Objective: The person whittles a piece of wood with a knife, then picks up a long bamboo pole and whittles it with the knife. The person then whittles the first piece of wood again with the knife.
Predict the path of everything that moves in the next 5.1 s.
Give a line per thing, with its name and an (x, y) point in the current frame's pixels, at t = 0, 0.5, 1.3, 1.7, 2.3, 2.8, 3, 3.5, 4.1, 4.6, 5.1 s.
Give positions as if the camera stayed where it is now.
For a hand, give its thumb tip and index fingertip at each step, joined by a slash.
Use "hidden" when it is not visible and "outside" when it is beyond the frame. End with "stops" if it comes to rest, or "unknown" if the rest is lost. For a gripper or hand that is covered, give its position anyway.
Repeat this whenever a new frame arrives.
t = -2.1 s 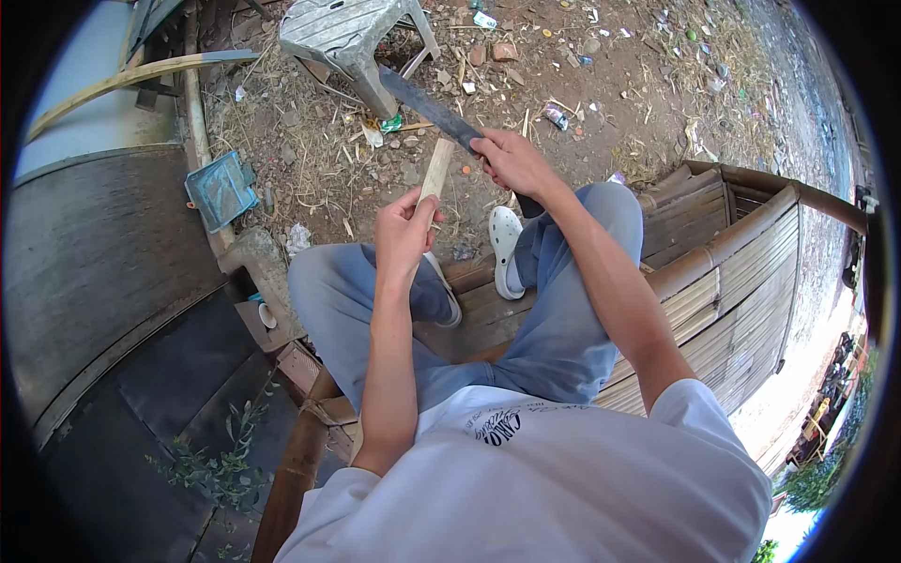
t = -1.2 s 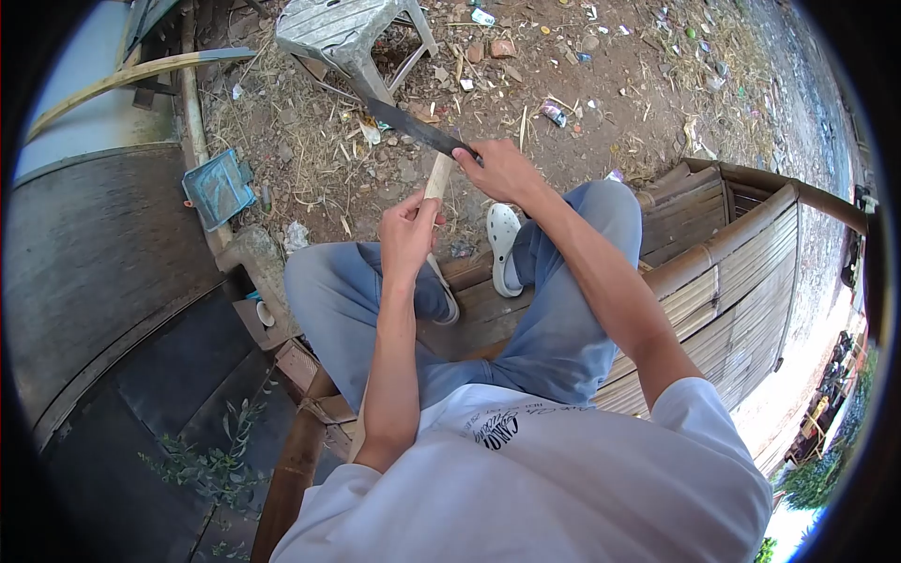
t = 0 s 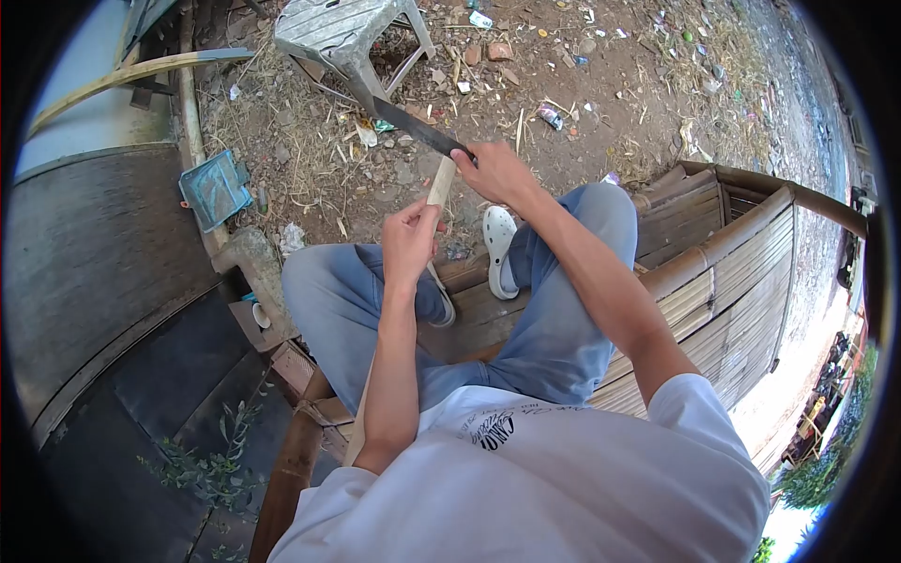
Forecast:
long flat bamboo strip: (438, 193) (438, 188) (434, 184) (430, 184) (425, 192) (423, 194) (440, 179) (488, 200) (656, 289) (560, 370) (494, 398)
large knife with black handle: (448, 146) (449, 138) (451, 128) (450, 132) (441, 151) (438, 163) (478, 119) (522, 211) (529, 360) (495, 405) (603, 336)
left hand: (434, 204)/(440, 197) (434, 202)/(435, 189) (432, 200)/(436, 186) (424, 196)/(433, 185) (418, 196)/(425, 182) (415, 200)/(424, 186) (430, 194)/(438, 178) (480, 221)/(492, 216) (677, 276)/(678, 265) (686, 295)/(687, 264) (393, 432)/(354, 390)
right hand: (454, 155)/(469, 165) (456, 147)/(469, 158) (463, 142)/(472, 155) (459, 150)/(467, 164) (455, 159)/(466, 169) (453, 163)/(468, 177) (486, 127)/(494, 150) (511, 230)/(506, 239) (523, 363)/(508, 350) (467, 408)/(465, 384) (610, 319)/(575, 309)

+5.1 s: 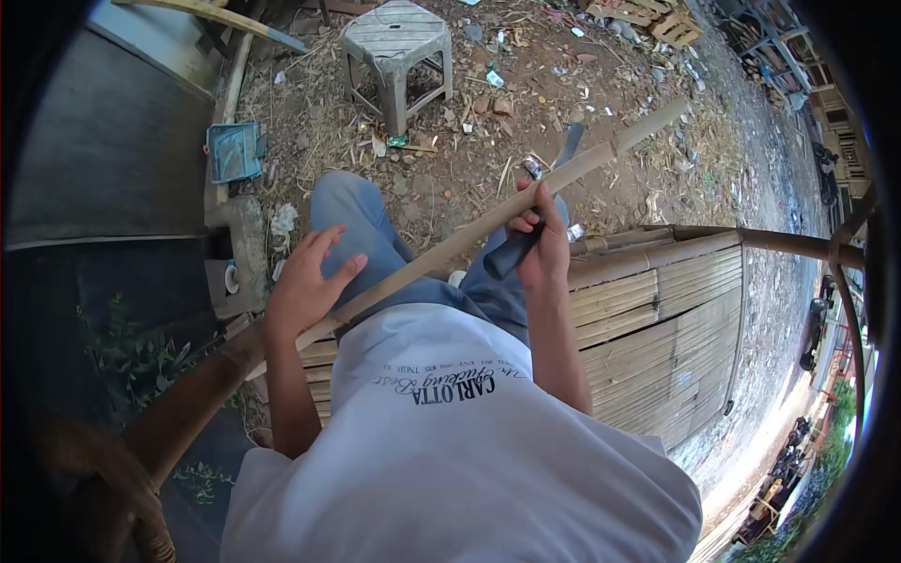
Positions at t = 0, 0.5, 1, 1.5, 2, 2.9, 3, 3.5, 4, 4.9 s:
long flat bamboo strip: (458, 242) (439, 253) (423, 263) (421, 261) (405, 279) (442, 270) (469, 259) (471, 256) (424, 271) (428, 241)
large knife with black handle: (545, 204) (574, 199) (537, 231) (498, 226) (515, 226) (585, 239) (591, 245) (598, 272) (602, 281) (612, 269)
left hand: (363, 261)/(341, 229) (384, 314)/(373, 306) (409, 300)/(395, 291) (403, 294)/(391, 287) (334, 344)/(316, 309) (325, 340)/(312, 306) (311, 322)/(297, 297) (214, 283)/(192, 266) (229, 300)/(206, 257) (222, 290)/(196, 256)
right hand: (547, 182)/(523, 183) (596, 160)/(570, 155) (542, 230)/(522, 219) (482, 228)/(482, 216) (506, 197)/(504, 194) (599, 192)/(596, 192) (605, 199)/(602, 199) (620, 233)/(619, 238) (624, 244)/(620, 248) (631, 238)/(627, 244)

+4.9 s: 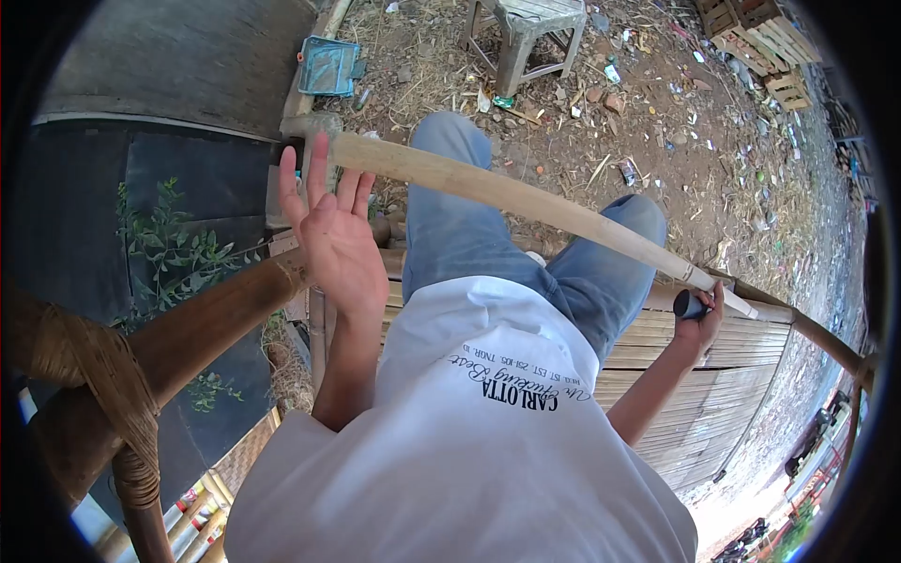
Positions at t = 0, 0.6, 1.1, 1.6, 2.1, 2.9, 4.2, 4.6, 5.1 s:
long flat bamboo strip: (563, 215) (589, 4) hidden (642, 51) (595, 103) (548, 143) (518, 129) (520, 120) (515, 134)
large knife with black handle: (694, 304) (659, 95) (633, 183) (714, 245) (673, 141) (632, 117) (573, 86) (570, 95) (561, 101)
left hand: (321, 195)/(292, 148) outside unknown
right hand: (721, 281)/(715, 285) (667, 62)/(660, 68) (634, 185)/(613, 177) (704, 252)/(706, 229) (658, 133)/(657, 136) (618, 102)/(614, 112) (583, 106)/(589, 111) (580, 113)/(585, 114) (572, 117)/(572, 120)

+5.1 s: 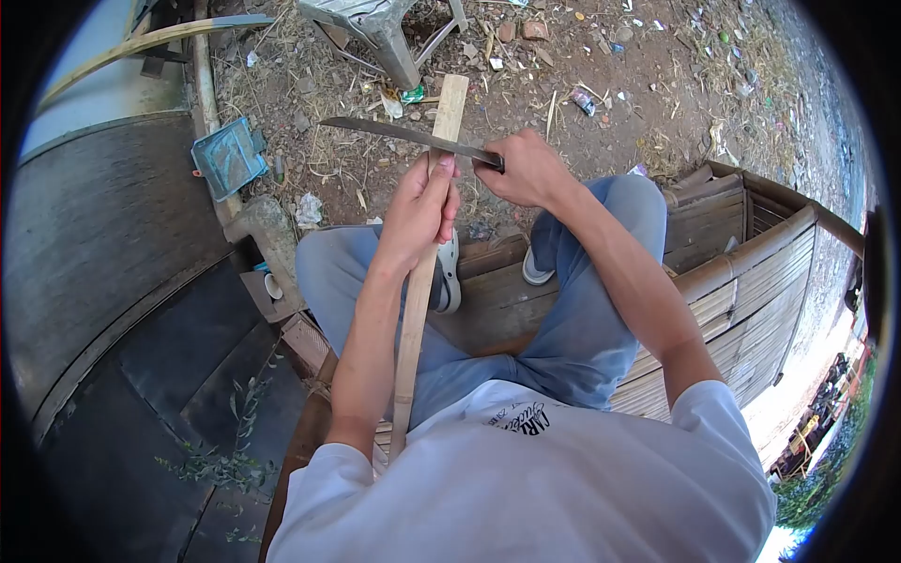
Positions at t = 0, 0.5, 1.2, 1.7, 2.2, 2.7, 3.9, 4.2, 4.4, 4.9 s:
long flat bamboo strip: (420, 281) (424, 285) (429, 294) (429, 300) (426, 299) (427, 302) (433, 303) (431, 298) (433, 295) (440, 293)
large knife with black handle: (462, 149) (459, 158) (483, 133) (456, 177) (460, 164) (451, 168) (487, 125) (522, 96) (505, 105) (508, 109)
left hand: (447, 155)/(457, 174) (440, 158)/(458, 184) (465, 177)/(467, 198) (470, 189)/(467, 203) (462, 182)/(457, 202) (457, 185)/(448, 199) (467, 195)/(460, 215) (470, 187)/(467, 207) (473, 186)/(470, 207) (377, 153)/(384, 149)
right hand: (485, 168)/(489, 164) (491, 170)/(495, 165) (491, 149)/(504, 151) (483, 191)/(492, 181) (487, 180)/(499, 177) (480, 183)/(492, 176) (494, 146)/(506, 145) (510, 120)/(525, 135) (483, 123)/(493, 148) (474, 130)/(505, 138)

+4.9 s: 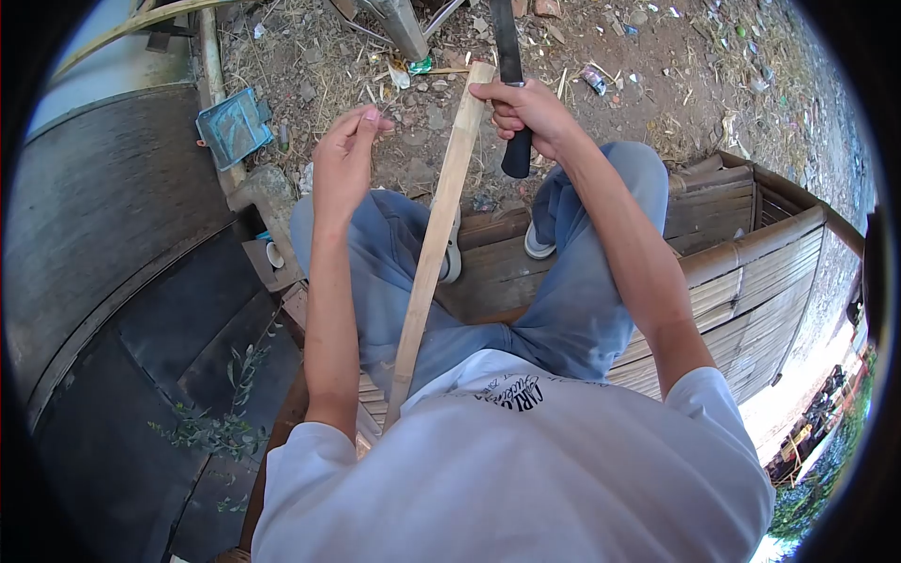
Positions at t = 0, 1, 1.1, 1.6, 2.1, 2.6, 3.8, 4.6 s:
long flat bamboo strip: (434, 253) (425, 283) (423, 283) (428, 284) (431, 286) (429, 287) (416, 282) (423, 293)
large knife with black handle: (510, 70) (517, 65) (530, 67) (500, 71) (498, 72) (481, 83) (452, 126) (470, 103)
left hand: (374, 110)/(383, 109) (476, 193)/(470, 189) (470, 190)/(468, 191) (469, 176)/(467, 200) (471, 183)/(465, 207) (466, 181)/(461, 206) (439, 159)/(440, 183) (449, 180)/(442, 197)
right hand: (474, 90)/(506, 99) (495, 68)/(505, 87) (517, 67)/(523, 79) (499, 70)/(514, 91) (497, 72)/(514, 96) (483, 86)/(502, 108) (460, 137)/(481, 137) (461, 112)/(502, 132)

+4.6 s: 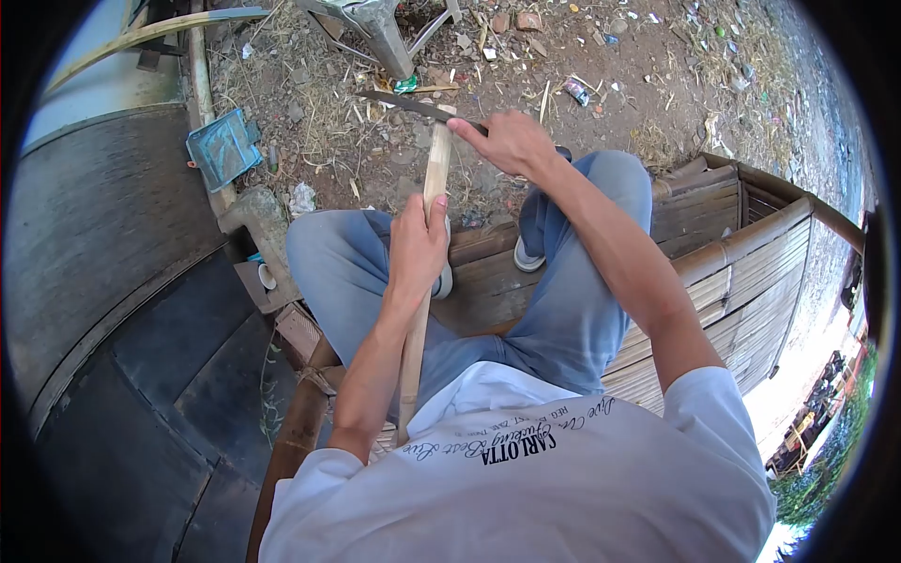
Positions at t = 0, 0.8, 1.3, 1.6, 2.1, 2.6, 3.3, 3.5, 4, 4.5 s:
large knife with black handle: (458, 121) (435, 168) (461, 116) (442, 155) (435, 167) (452, 134) (465, 128) (487, 112) (474, 99) (468, 98)
right hand: (449, 131)/(489, 149) (430, 176)/(478, 183) (460, 121)/(502, 155) (443, 155)/(483, 176) (428, 170)/(469, 179) (456, 133)/(493, 169) (460, 129)/(500, 153) (478, 111)/(511, 149) (475, 98)/(480, 119) (469, 101)/(479, 114)

